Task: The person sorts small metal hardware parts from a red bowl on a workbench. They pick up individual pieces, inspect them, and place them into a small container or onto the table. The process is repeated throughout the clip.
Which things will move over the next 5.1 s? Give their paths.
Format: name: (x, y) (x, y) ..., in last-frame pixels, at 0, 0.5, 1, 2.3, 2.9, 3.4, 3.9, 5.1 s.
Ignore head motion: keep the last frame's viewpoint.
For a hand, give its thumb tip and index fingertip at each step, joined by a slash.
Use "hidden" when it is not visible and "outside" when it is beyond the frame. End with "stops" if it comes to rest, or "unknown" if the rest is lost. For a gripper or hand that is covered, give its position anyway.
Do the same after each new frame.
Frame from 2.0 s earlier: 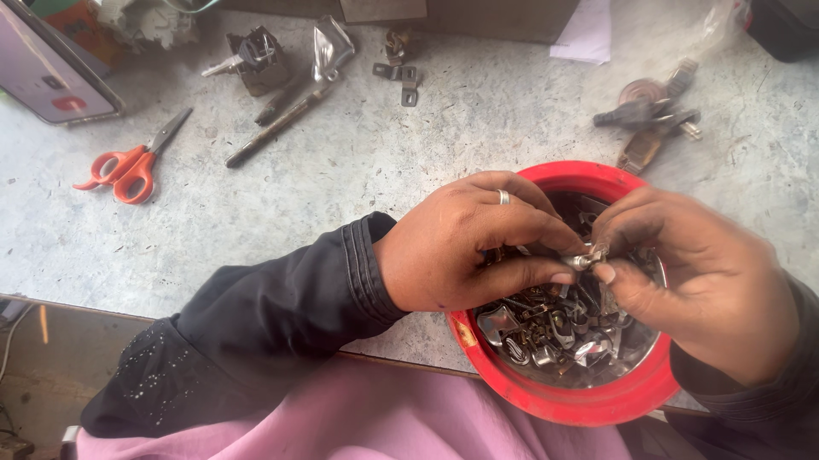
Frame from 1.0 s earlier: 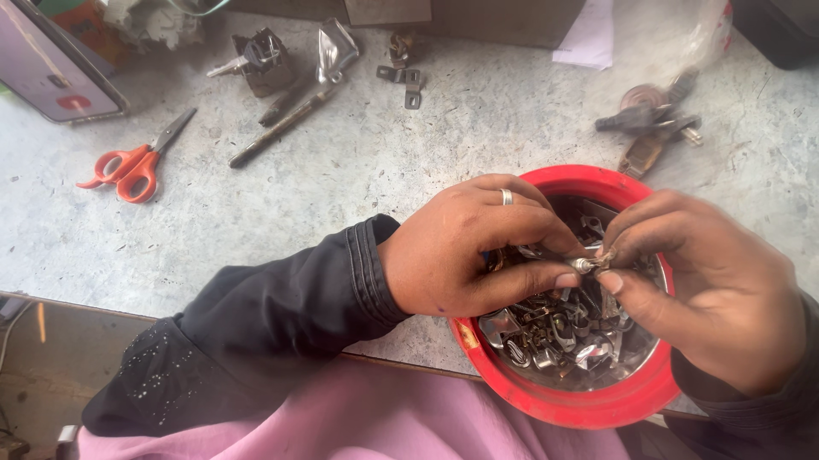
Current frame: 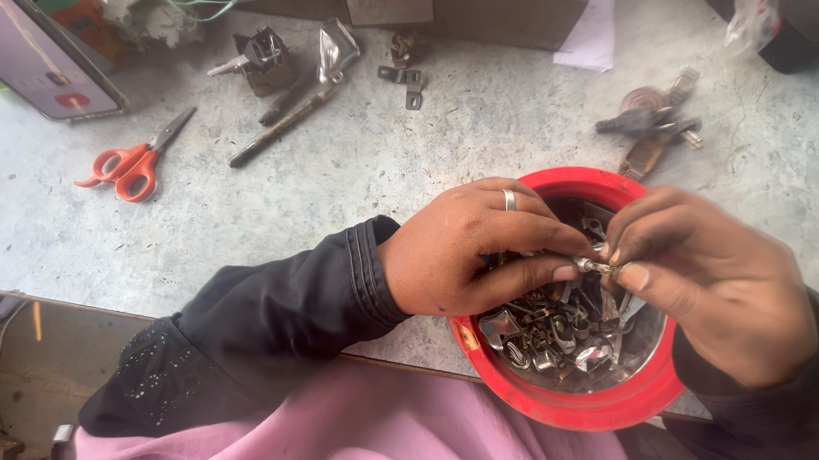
silver cylindrical metal fitting: (585, 264) (578, 268) (579, 265) (580, 269) (572, 249) (571, 240) (566, 261) (564, 253)
small silver metal piece: (608, 268) (607, 267) (603, 264) (606, 270) (596, 253) (590, 243) (589, 253) (587, 252)
left hand: (562, 281)/(576, 252) (558, 294)/(564, 255) (559, 289)/(567, 257) (553, 287)/(559, 256) (549, 261)/(558, 229) (555, 243)/(565, 224) (558, 276)/(572, 244) (541, 268)/(555, 245)
right hand: (637, 277)/(625, 256) (644, 269)/(636, 242) (617, 278)/(604, 243) (632, 279)/(618, 252) (626, 273)/(619, 249) (611, 281)/(603, 232) (602, 283)/(611, 253) (620, 265)/(603, 247)

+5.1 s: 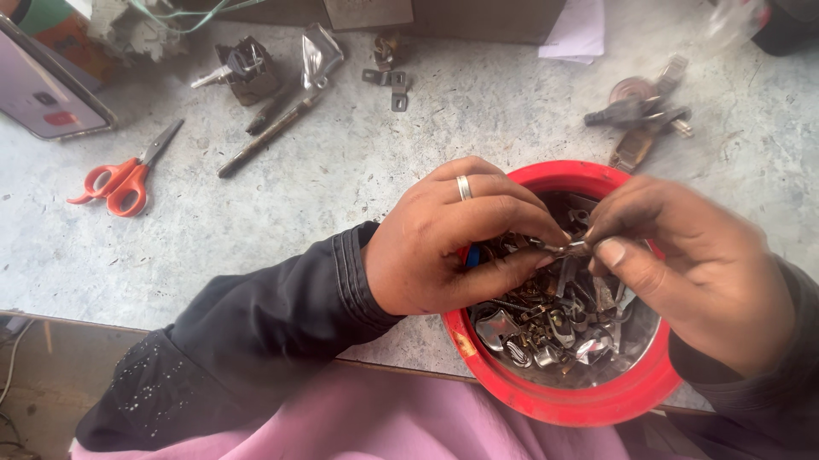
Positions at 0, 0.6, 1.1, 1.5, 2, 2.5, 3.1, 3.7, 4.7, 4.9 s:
silver cylindrical metal fitting: (555, 249) (551, 253) (556, 244) (558, 242) (549, 236) (556, 240) (561, 245) (559, 240) (394, 72) (347, 26)
left hand: (532, 265)/(543, 242) (539, 279)/(546, 240) (538, 258)/(550, 238) (531, 253)/(539, 245) (531, 253)/(531, 232) (534, 257)/(541, 233) (538, 260)/(546, 236) (539, 257)/(546, 233) (440, 71)/(448, 44) (396, 18)/outside
right hand: (613, 259)/(595, 242) (587, 274)/(591, 251) (600, 267)/(585, 254) (599, 264)/(592, 246) (596, 264)/(584, 237) (598, 268)/(594, 224) (600, 267)/(599, 244) (612, 259)/(599, 220) (596, 268)/(600, 217) (591, 267)/(592, 221)

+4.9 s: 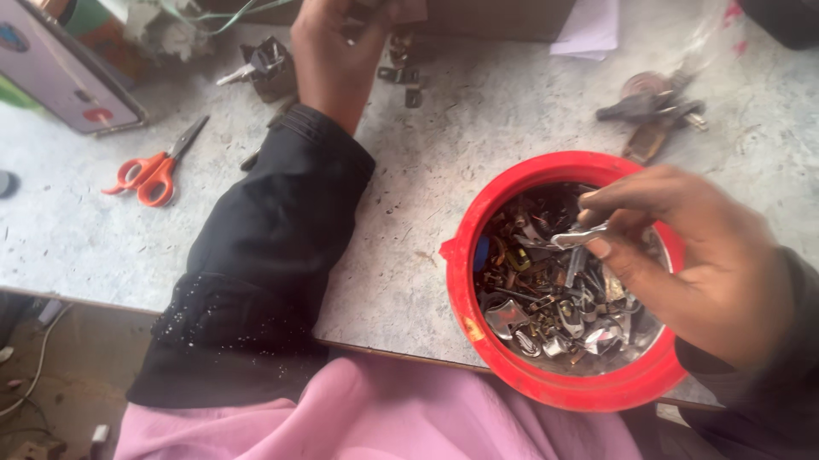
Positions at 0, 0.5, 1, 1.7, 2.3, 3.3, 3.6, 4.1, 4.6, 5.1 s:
silver cylindrical metal fitting: (358, 23) (369, 21) (359, 22) (370, 33) (561, 203) (362, 12) (373, 7) (380, 5) stops
left hand: (405, 14)/outside (378, 7)/outside (375, 1)/outside (408, 13)/(405, 0) (523, 203)/(523, 187) outside outside (392, 4)/outside outside (397, 3)/outside
right hand: (599, 250)/(598, 202) (592, 249)/(589, 209) (591, 251)/(588, 215) (588, 249)/(588, 213) (593, 256)/(598, 206) (591, 249)/(593, 221) (594, 249)/(594, 219) (597, 238)/(600, 211) (606, 236)/(608, 207) (600, 238)/(600, 212)

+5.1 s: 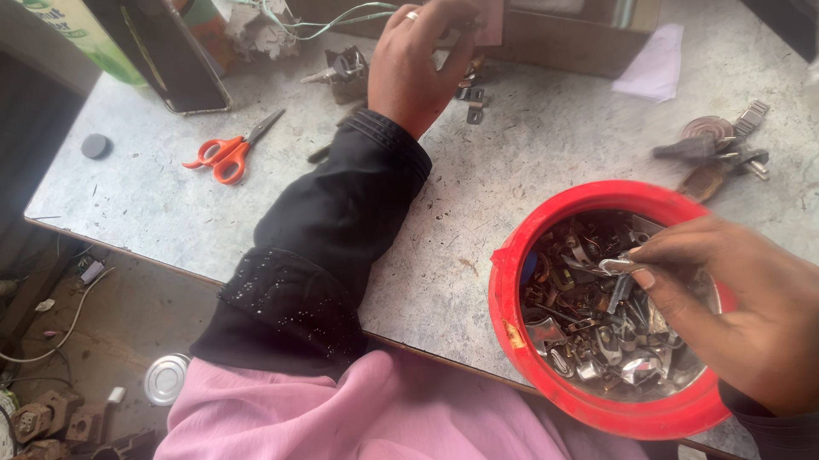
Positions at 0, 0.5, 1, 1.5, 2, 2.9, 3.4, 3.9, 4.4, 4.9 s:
silver cylindrical metal fitting: (463, 31) (462, 33) (457, 39) (453, 39) (416, 80) (446, 78) (447, 88) stops
left hand: (472, 29)/(469, 19) (459, 27)/(453, 25) (466, 38)/(466, 15) (458, 35)/(459, 16) (424, 89)/(430, 75) (458, 71)/(458, 63) (567, 202)/(565, 189) (576, 252)/(609, 232) (565, 260)/(569, 255) (595, 228)/(627, 215)
right hand: (645, 273)/(647, 247) (643, 278)/(642, 250) (640, 278)/(641, 252) (642, 278)/(643, 253) (643, 274)/(642, 255) (654, 271)/(658, 244) (615, 299)/(606, 264) (639, 268)/(632, 224) (639, 272)/(630, 235) (620, 279)/(630, 218)

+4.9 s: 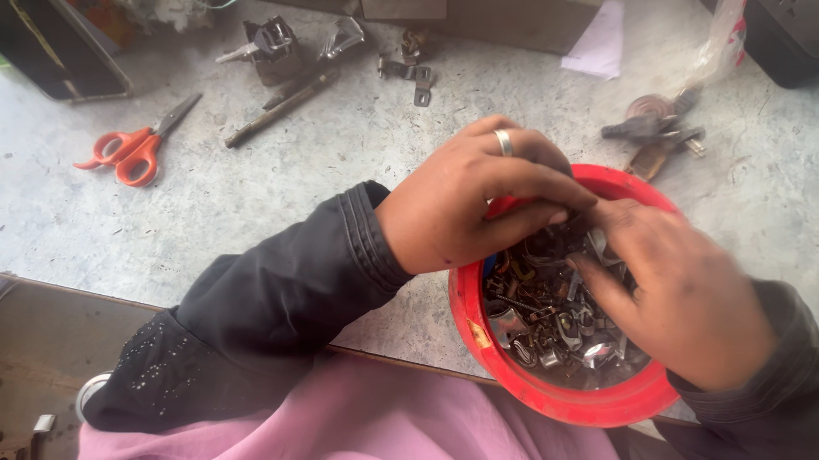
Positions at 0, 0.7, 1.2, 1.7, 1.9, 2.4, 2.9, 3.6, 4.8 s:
dark round ribbed metal part: hidden (582, 252) (577, 235) (575, 255) (581, 254) (577, 256) (582, 246) (566, 154) (579, 246)
left hand: (555, 220)/(587, 206) (568, 287)/(591, 222) (557, 264)/(588, 224) (552, 278)/(575, 232) (564, 285)/(574, 238) (568, 303)/(556, 233) (571, 282)/(579, 234) (542, 165)/(575, 143) (563, 282)/(590, 232)
right hand: (578, 265)/(585, 203) (607, 280)/(622, 248) (622, 284)/(659, 235) (582, 287)/(592, 237) (599, 287)/(615, 259) (605, 275)/(607, 247) (621, 267)/(618, 246) (619, 261)/(610, 246) (625, 262)/(637, 243)

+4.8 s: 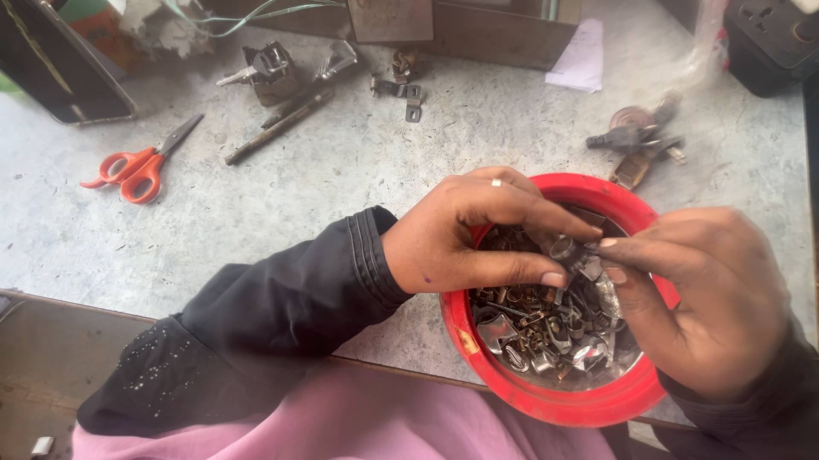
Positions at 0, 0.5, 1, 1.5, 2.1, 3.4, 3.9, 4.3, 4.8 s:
dark round ribbed metal part: (566, 250) (566, 249) (564, 253) (569, 249) (552, 195) (557, 208) (543, 175) (519, 138) (555, 226)
left hand: (551, 286)/(574, 236) (553, 278)/(576, 233) (554, 279)/(577, 238) (554, 274)/(575, 238) (548, 226)/(564, 188) (535, 220)/(562, 196) (531, 201)/(545, 168) (515, 157)/(521, 124) (540, 246)/(569, 213)
right hand: (612, 266)/(621, 246) (596, 275)/(597, 250) (593, 274)/(587, 246) (590, 272)/(603, 256) (607, 259)/(632, 241) (603, 261)/(609, 231) (604, 271)/(642, 217) (606, 297)/(627, 263) (631, 280)/(648, 250)

